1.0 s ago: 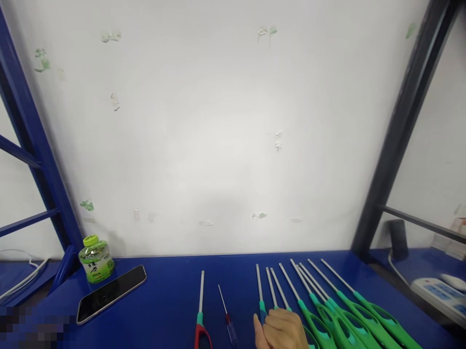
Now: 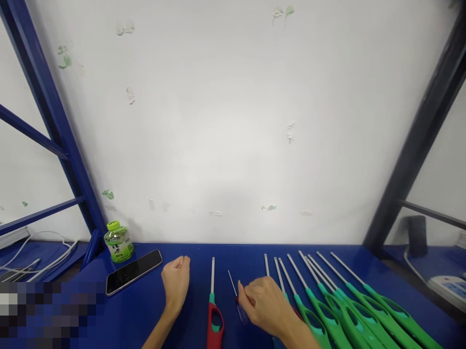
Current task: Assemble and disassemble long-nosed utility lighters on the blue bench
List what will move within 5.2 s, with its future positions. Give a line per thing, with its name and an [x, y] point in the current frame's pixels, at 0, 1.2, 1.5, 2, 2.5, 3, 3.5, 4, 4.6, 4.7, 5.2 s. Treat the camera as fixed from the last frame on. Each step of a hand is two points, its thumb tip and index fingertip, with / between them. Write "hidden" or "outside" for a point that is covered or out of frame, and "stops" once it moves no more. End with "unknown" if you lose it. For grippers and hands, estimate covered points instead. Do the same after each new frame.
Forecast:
red long-nosed utility lighter: [215, 316] [215, 316] [215, 316] [224, 314] [232, 303] [231, 302] [233, 302] [234, 302] [233, 310] [234, 310] [239, 317]
small purple and red screwdriver: [237, 299] [241, 295] [243, 287] [262, 278] [271, 292] [271, 282] [272, 278] [265, 283] [258, 288] [259, 288] [262, 287]
right hand: [241, 283]/[252, 312] [244, 311]/[241, 317] [241, 294]/[240, 295] [259, 271]/[257, 282] [263, 270]/[268, 295] [255, 271]/[260, 286] [263, 266]/[264, 283] [253, 274]/[251, 281] [252, 273]/[242, 277] [252, 273]/[245, 276] [256, 270]/[253, 273]

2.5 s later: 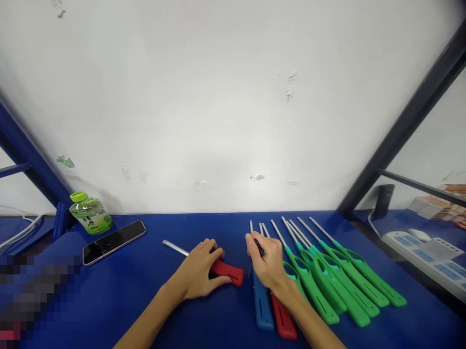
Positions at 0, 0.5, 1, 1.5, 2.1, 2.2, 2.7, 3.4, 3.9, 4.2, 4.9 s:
red long-nosed utility lighter: [215, 266] [214, 265] [215, 265] [217, 265] [216, 272] [217, 272] [221, 278] [219, 274] [216, 279] [217, 283] [220, 291]
small purple and red screwdriver: [253, 253] [254, 244] [255, 241] [249, 246] [241, 251] [243, 250] [245, 250] [243, 252] [243, 249] [242, 253] [242, 255]
left hand: [231, 280]/[223, 263] [230, 272]/[220, 263] [228, 271]/[220, 262] [228, 270]/[219, 262] [225, 268]/[218, 261] stops
right hand: [247, 235]/[251, 256] [239, 236]/[244, 248] [248, 231]/[247, 246] [237, 239]/[235, 245] [236, 238]/[226, 242] [236, 238]/[229, 241] [241, 235]/[237, 238] [238, 242]/[233, 240] [241, 238]/[233, 236] [237, 244]/[232, 243] [239, 245]/[230, 242]

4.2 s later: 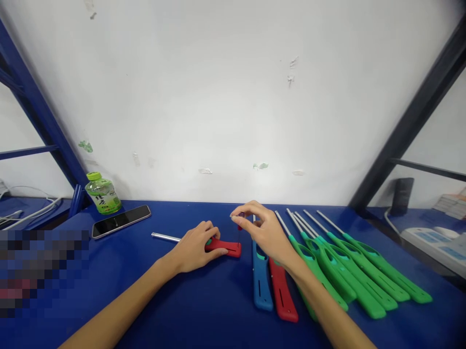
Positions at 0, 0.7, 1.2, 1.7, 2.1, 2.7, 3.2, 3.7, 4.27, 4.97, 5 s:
right hand: [234, 218]/[230, 218] [237, 218]/[228, 216] [237, 216]/[229, 214] [239, 213]/[235, 211] [239, 213]/[233, 211] [236, 217]/[233, 213] [238, 216]/[231, 208] [235, 219]/[232, 214] [242, 209]/[235, 205] [240, 214]/[235, 205] [240, 214]/[235, 206]

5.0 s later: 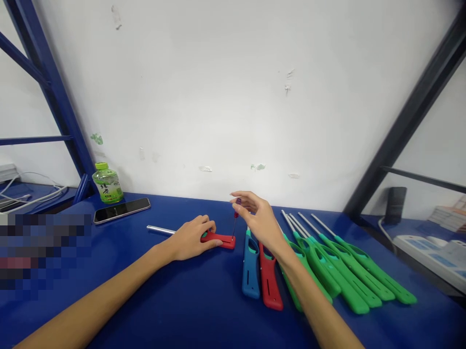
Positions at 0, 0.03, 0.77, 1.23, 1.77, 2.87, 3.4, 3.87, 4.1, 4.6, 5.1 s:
red long-nosed utility lighter: [206, 237] [206, 237] [207, 236] [207, 236] [207, 237] [191, 229] [194, 228] [196, 219] [196, 216] [206, 220] [208, 224]
small purple and red screwdriver: [236, 215] [236, 215] [237, 215] [249, 207] [273, 234] hidden hidden [229, 228] [227, 241] stops
left hand: [220, 241]/[213, 235] [220, 241]/[213, 235] [220, 242]/[212, 235] [220, 242]/[212, 235] [219, 241]/[212, 236] [193, 236]/[199, 222] [195, 234]/[197, 223] [195, 229]/[197, 217] [195, 225]/[196, 213] [198, 223]/[201, 209] [202, 232]/[199, 225]
right hand: [233, 204]/[230, 198] [233, 204]/[229, 198] [235, 202]/[229, 200] [241, 199]/[230, 196] [226, 235]/[229, 225] [228, 218]/[218, 200] [221, 214]/[213, 212] [222, 225]/[221, 224] [215, 238]/[218, 235] [219, 220]/[221, 207] [216, 227]/[222, 237]

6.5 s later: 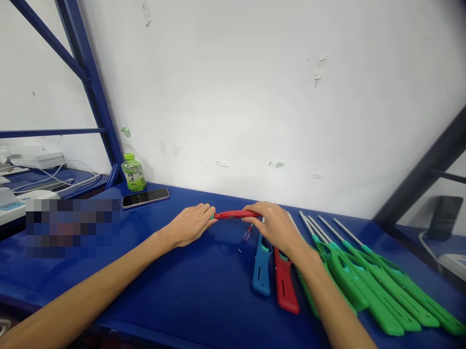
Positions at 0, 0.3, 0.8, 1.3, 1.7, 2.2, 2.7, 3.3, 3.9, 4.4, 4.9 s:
red long-nosed utility lighter: [225, 215] [225, 216] [227, 219] [225, 221] [225, 224] [219, 224] [218, 223] [211, 223] [210, 223] [209, 227] [215, 229]
red lighter casing half: hidden hidden hidden hidden hidden hidden [222, 218] [244, 209] [238, 211] stops
left hand: [215, 225]/[213, 218] [215, 223]/[215, 215] [218, 221]/[223, 220] [220, 231]/[222, 222] [219, 232]/[220, 223] [213, 231]/[213, 223] [218, 221]/[219, 213] [209, 222]/[209, 216] [211, 223]/[210, 217] [207, 216]/[207, 209] [218, 227]/[218, 221]
right hand: [245, 216]/[241, 212] [240, 222]/[239, 218] [236, 223]/[242, 221] [235, 224]/[240, 222] [234, 223]/[236, 221] [227, 229]/[230, 220] [229, 228]/[231, 220] [245, 214]/[248, 206] [234, 228]/[236, 220] stops

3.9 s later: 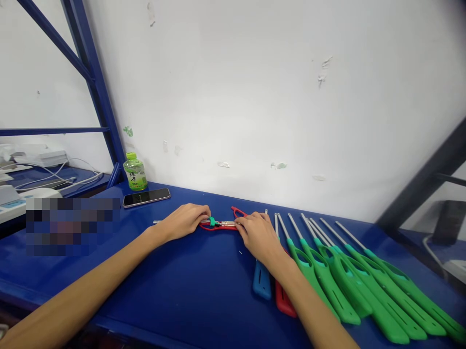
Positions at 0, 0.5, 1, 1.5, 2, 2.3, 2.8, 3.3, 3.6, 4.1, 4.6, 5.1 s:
red long-nosed utility lighter: [211, 224] [210, 227] [216, 230] [217, 230] [217, 232] [212, 227] [214, 228] [218, 227] [214, 227] [210, 227] [207, 224] [210, 223]
clear fuel cartridge: [228, 223] [230, 228] [230, 222] [231, 223] [233, 222] [253, 211] [231, 224] [236, 218] [234, 223] [216, 250] stops
left hand: [212, 224]/[211, 218] [208, 217]/[208, 209] [219, 228]/[219, 222] [221, 227]/[221, 220] [222, 229]/[222, 222] [216, 224]/[217, 218] [223, 230]/[222, 225] [220, 230]/[219, 225] [218, 231]/[216, 227] [204, 223]/[203, 217] [199, 224]/[199, 216] [202, 220]/[202, 213]
right hand: [235, 229]/[237, 221] [234, 232]/[235, 222] [234, 230]/[236, 221] [237, 227]/[238, 219] [240, 222]/[238, 219] [258, 209]/[253, 211] [237, 221]/[234, 223] [242, 215]/[239, 219] [241, 219]/[239, 224] [222, 250]/[222, 248] [231, 235]/[225, 230] [232, 237]/[232, 231]

